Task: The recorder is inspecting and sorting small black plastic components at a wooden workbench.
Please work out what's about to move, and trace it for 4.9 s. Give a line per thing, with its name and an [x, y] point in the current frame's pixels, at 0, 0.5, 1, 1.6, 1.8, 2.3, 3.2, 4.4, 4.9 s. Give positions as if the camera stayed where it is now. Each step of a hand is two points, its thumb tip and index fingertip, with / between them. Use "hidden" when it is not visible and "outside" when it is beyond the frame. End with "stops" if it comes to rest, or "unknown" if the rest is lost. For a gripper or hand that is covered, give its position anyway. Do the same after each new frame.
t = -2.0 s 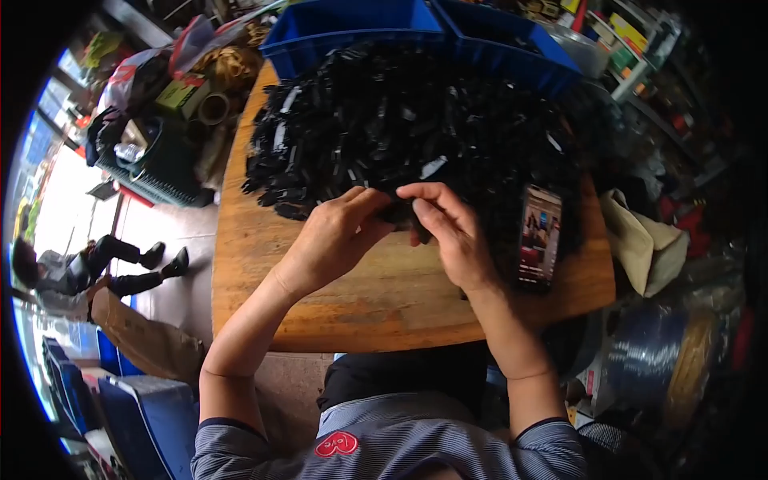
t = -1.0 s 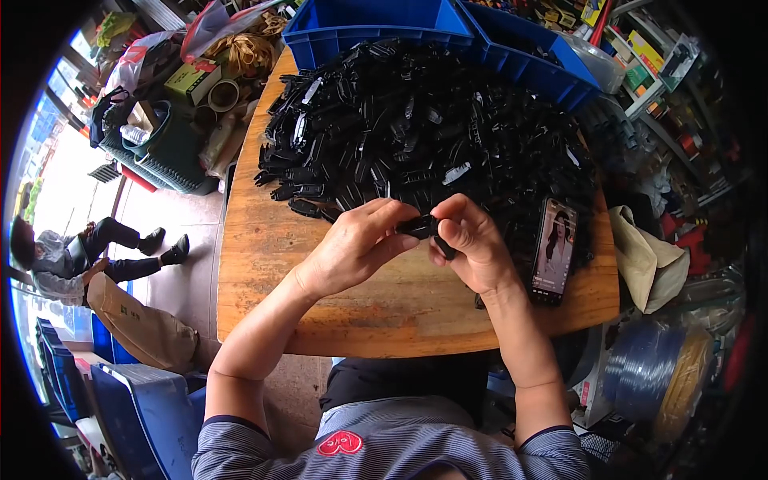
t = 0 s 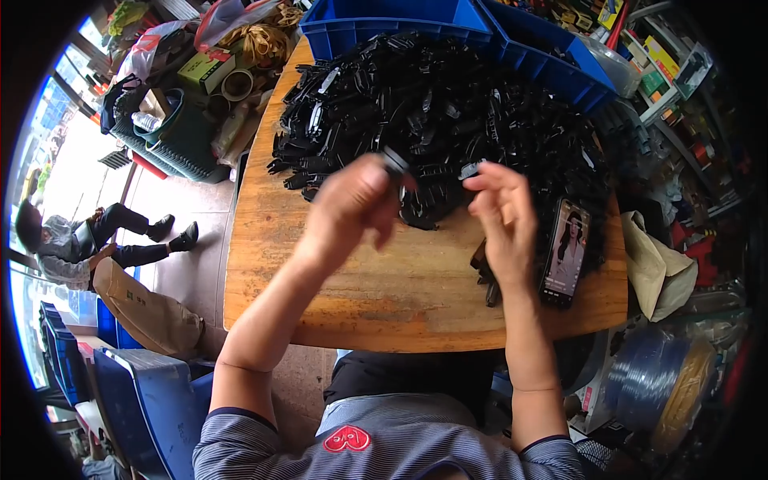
black plastic clip body: [395, 163] [331, 196] [358, 228] [370, 214] [377, 229] [379, 239] [351, 187] [386, 229] [379, 233]
black plastic cover piece: hidden [461, 230] [450, 231] [443, 218] [445, 219] [437, 247] hidden hidden hidden
black plastic clip body: hidden [355, 215] [367, 245] [418, 214] [423, 220] [416, 231] hidden hidden hidden
left hand: [374, 168]/[407, 184] [346, 201]/[344, 193] [366, 236]/[371, 222] [418, 227]/[415, 186] [430, 241]/[430, 199] [418, 255]/[419, 219] [356, 193]/[360, 178] [421, 240]/[418, 213] [416, 242]/[420, 213]
right hand: [477, 193]/[474, 176] [463, 230]/[463, 222] [439, 243]/[437, 216] [463, 217]/[457, 211] [464, 215]/[455, 206] [444, 230]/[425, 210] [481, 216]/[486, 208] [457, 221]/[443, 212] [449, 224]/[436, 214]

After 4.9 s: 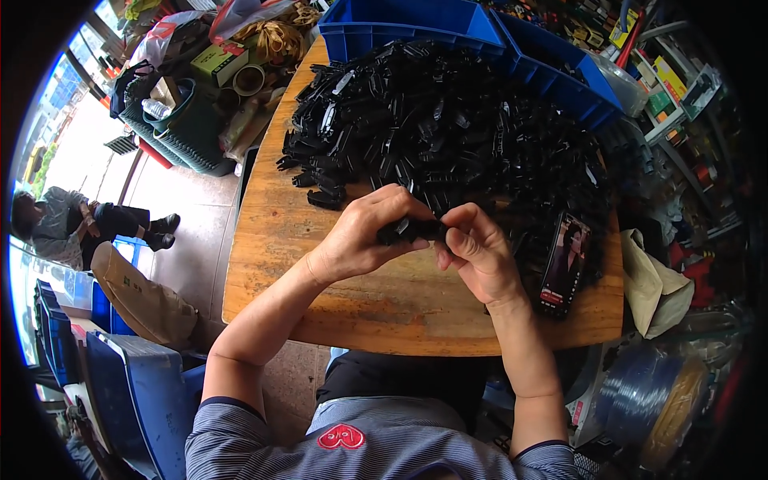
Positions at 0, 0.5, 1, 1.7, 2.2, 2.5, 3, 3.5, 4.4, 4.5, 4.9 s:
black plastic clip body: [389, 234] [410, 240] [466, 127] hidden hidden hidden hidden hidden hidden hidden hidden
black plastic clip body: hidden hidden hidden [335, 196] [441, 211] [441, 234] [439, 228] [430, 229] [344, 151] [311, 149] [337, 180]
left hand: [424, 245]/[430, 217] [450, 264]/[446, 238] [493, 118]/[491, 118] [327, 206]/[325, 196] [428, 213]/[439, 178] [429, 241]/[446, 213] [442, 249]/[439, 217] [432, 247]/[428, 220] [365, 164]/[362, 146] [318, 163]/[318, 148] [337, 186]/[336, 167]
right hand: [457, 230]/[445, 220] [450, 228]/[445, 217] [482, 246]/[485, 238] [469, 221]/[472, 216] [433, 234]/[445, 194] [460, 221]/[430, 207] [464, 225]/[455, 220] [461, 227]/[442, 219] [478, 219]/[480, 199] [473, 224]/[474, 203] [485, 214]/[492, 208]

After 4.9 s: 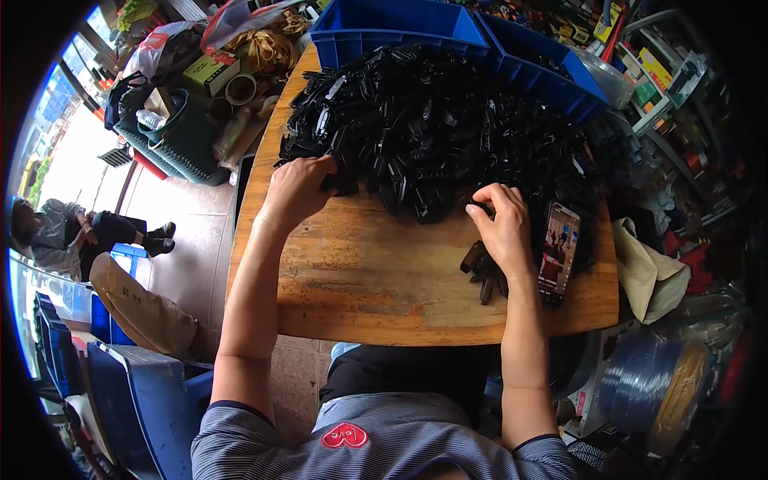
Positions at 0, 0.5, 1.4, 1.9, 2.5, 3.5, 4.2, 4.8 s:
black plastic clip body: [330, 182] [389, 215] [392, 231] [390, 221] [327, 161] [382, 217] [385, 221] [399, 190]
black plastic clip body: hidden [425, 227] [423, 225] [431, 235] [343, 154] hidden hidden hidden
black plastic clip body: hidden [346, 199] [346, 199] [346, 199] hidden [423, 215] [426, 237] [430, 181]
left hand: [331, 188]/[329, 170] [412, 241]/[424, 233] [428, 244]/[424, 216] [430, 236]/[431, 230] [351, 156]/[371, 136] [418, 232]/[416, 210] [427, 235]/[423, 225] [437, 203]/[437, 192]
right hand: [474, 208]/[481, 201] [446, 215]/[449, 204] [452, 216]/[441, 214] [446, 221]/[425, 207] [468, 219]/[470, 206] [453, 216]/[442, 211] [443, 225]/[420, 198] [476, 231]/[498, 225]

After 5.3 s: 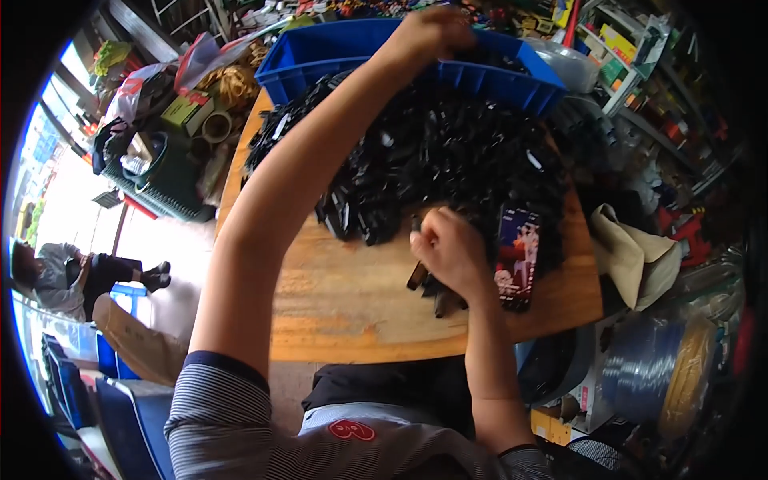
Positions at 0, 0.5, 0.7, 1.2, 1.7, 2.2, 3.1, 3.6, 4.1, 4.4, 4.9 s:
black plastic clip body: hidden hidden hidden hidden [343, 255] [346, 258] [346, 269] [265, 204] [301, 212] [303, 225] [284, 237]
black plastic cover piece: hidden hidden hidden hidden hidden hidden hidden [369, 262] [379, 253] [374, 253] [384, 252]
left hand: [469, 41]/[471, 32] [310, 245]/[315, 233] [327, 267]/[336, 252] [296, 235]/[283, 230] [349, 277]/[343, 238] [346, 269]/[353, 251] [354, 281]/[371, 250] [251, 199]/[277, 179] [307, 208]/[295, 202] [303, 223]/[302, 206] [312, 241]/[319, 229]
right hand: [419, 235]/[433, 238] [370, 248]/[363, 232] [375, 245]/[367, 233] [334, 268]/[340, 265] [342, 262]/[348, 246] [371, 244]/[363, 246] [351, 261]/[356, 245] [373, 267]/[368, 256] [373, 260]/[375, 242] [360, 259]/[365, 245] [355, 256]/[360, 225]

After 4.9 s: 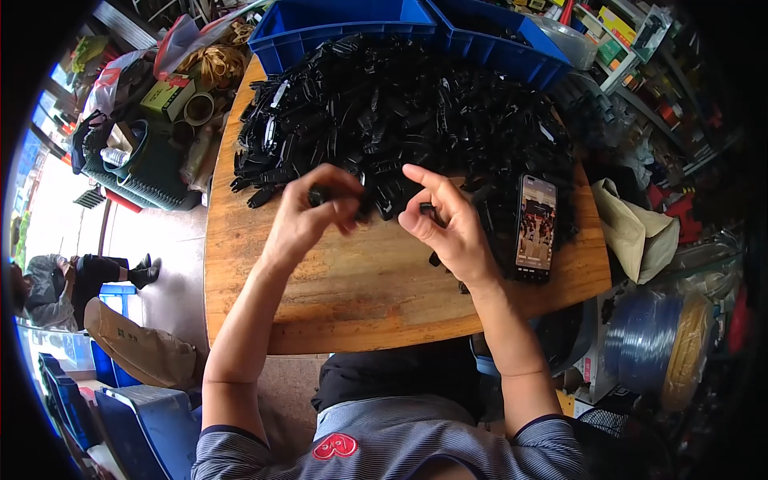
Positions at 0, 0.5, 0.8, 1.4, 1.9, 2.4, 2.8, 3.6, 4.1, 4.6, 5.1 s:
black plastic clip body: [317, 197] [350, 225] [347, 230] [349, 241] [339, 210] [349, 218] [348, 218] [344, 218] [344, 211] [345, 218] [347, 231]
black plastic cover piece: [432, 214] [417, 208] [414, 217] [411, 249] hidden hidden hidden hidden hidden hidden hidden
black plastic clip body: hidden [386, 215] [392, 220] [383, 234] [375, 198] [365, 214] hidden hidden hidden hidden hidden
black plastic clip body: hidden hidden hidden hidden hidden hidden hidden [374, 215] [388, 205] [399, 212] [395, 226]
left hand: [349, 201]/[356, 189] [388, 231]/[382, 204] [391, 238]/[386, 214] [387, 253]/[383, 225] [377, 207]/[380, 203] [364, 232]/[370, 207] [338, 185]/[342, 166] [360, 224]/[367, 200] [374, 206]/[380, 194] [390, 222]/[385, 208] [392, 241]/[386, 222]
right hand: [403, 216]/[405, 185] [422, 202]/[410, 201] [422, 203]/[406, 200] [407, 227]/[384, 212] [399, 212]/[402, 192] [419, 211]/[423, 211] [405, 246]/[401, 240] [377, 240]/[386, 209] [384, 226]/[396, 212] [430, 200]/[412, 187] [419, 212]/[394, 205]

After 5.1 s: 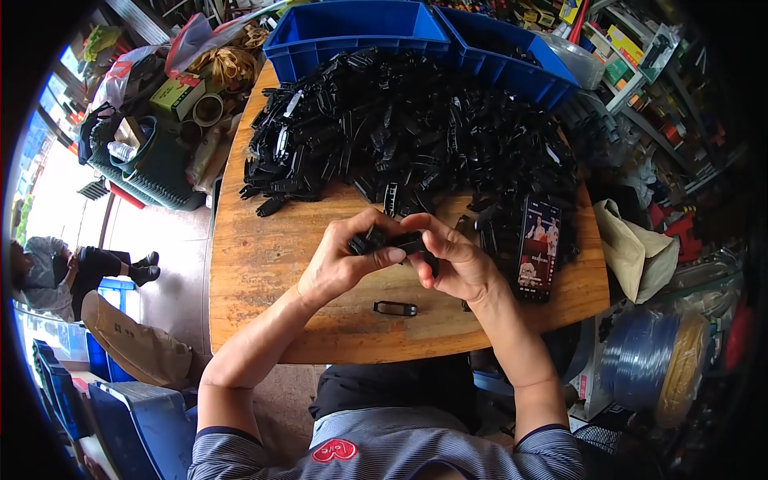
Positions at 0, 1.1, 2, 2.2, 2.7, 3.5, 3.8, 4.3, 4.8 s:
pile of black plastic parts: [406, 132] [406, 132] [417, 139] [412, 139] [408, 152] [415, 149] stops
black plastic clip body: hidden hidden hidden hidden hidden [388, 273] [384, 266] [389, 249] [394, 245]
left hand: [402, 258]/[397, 238] [488, 19]/[485, 30] [315, 97]/[313, 83] [348, 106]/[341, 71] [367, 177]/[378, 129] [369, 271]/[388, 267] [374, 272]/[382, 264] [395, 267]/[391, 244] [394, 261]/[390, 237]
right hand: [430, 231]/[405, 222] [442, 208]/[428, 205] [391, 317]/[384, 294] [387, 312]/[381, 290] [443, 225]/[438, 221] [397, 251]/[400, 239] [403, 258]/[407, 250] [419, 243]/[418, 230] [420, 242]/[403, 228]

